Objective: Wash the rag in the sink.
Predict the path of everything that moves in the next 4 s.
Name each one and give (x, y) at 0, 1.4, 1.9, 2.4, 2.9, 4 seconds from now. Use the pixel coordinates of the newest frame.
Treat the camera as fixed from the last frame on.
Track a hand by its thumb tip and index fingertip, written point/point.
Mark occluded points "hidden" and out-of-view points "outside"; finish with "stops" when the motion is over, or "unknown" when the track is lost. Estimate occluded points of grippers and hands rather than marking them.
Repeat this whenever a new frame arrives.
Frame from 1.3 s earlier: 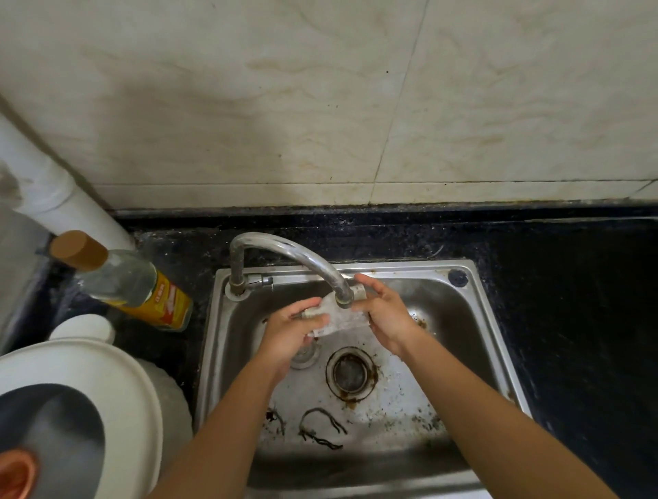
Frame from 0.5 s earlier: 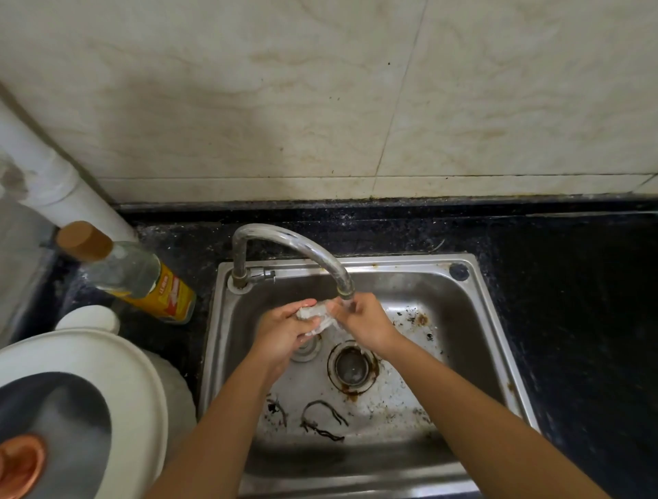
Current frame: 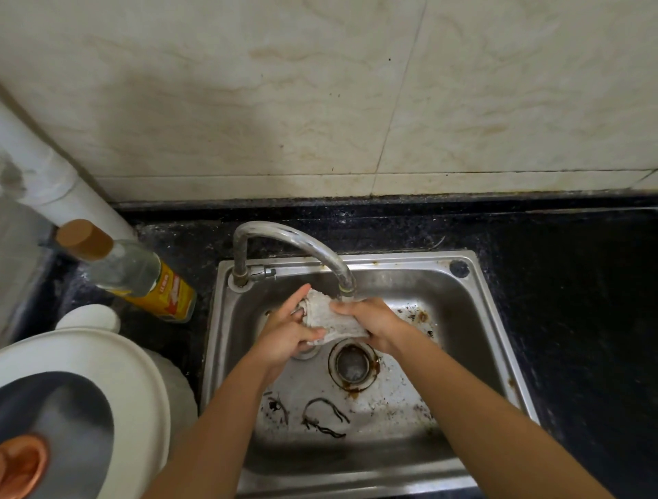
left hand: (323, 337)/(313, 286) (317, 281)/(336, 295) (331, 293)/(328, 283) (316, 280)/(329, 289) (325, 285)/(342, 299) (331, 284)/(337, 288)
right hand: (325, 306)/(334, 310) (338, 284)/(338, 297) (343, 289)/(340, 300) (341, 289)/(348, 288) (332, 284)/(334, 300) (332, 292)/(328, 287)

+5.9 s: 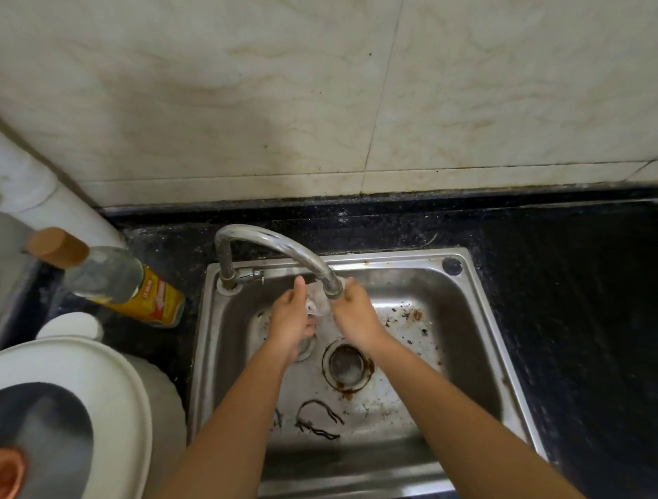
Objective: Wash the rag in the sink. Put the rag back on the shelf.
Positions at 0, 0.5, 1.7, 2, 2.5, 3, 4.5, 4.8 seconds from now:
white rag: (318, 299) hidden (315, 299) (318, 300) (351, 336) (361, 327) (348, 281) (335, 295)
left hand: (302, 277)/(319, 292) (322, 287)/(337, 304) (268, 285)/(258, 266) (259, 264)/(259, 267) (318, 315)/(357, 338) (355, 328)/(373, 332) (339, 238)/(307, 261) (340, 277)/(315, 288)
right hand: (324, 285)/(323, 298) (319, 292)/(326, 319) (305, 286)/(310, 291) (318, 282)/(317, 281) (349, 323)/(344, 311) (403, 342)/(354, 287) (333, 322)/(377, 329) (324, 338)/(366, 339)

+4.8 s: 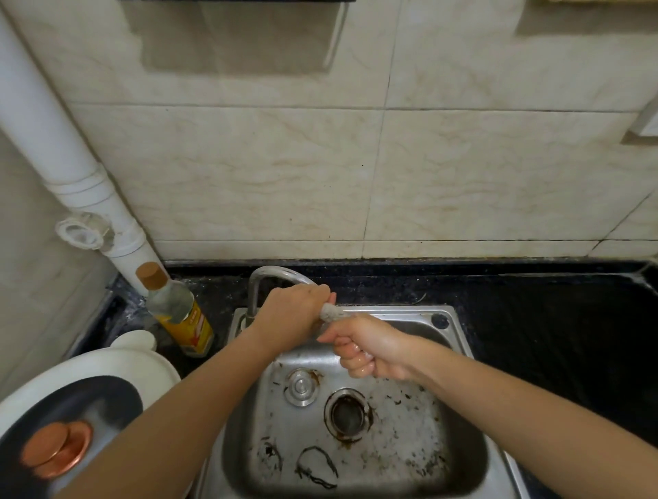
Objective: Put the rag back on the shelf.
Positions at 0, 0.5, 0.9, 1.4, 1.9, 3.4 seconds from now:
white rag: (330, 313) (347, 281) (329, 264) (325, 263) (347, 274) outside
left hand: (335, 302)/(317, 311) (322, 272)/(326, 289) (305, 258)/(320, 277) (311, 273)/(317, 259) (321, 313)/(330, 265) (257, 0)/outside
right hand: (320, 342)/(348, 340) (367, 294)/(349, 281) (365, 271)/(339, 254) (344, 251)/(336, 261) (361, 219)/(349, 234) (308, 7)/outside

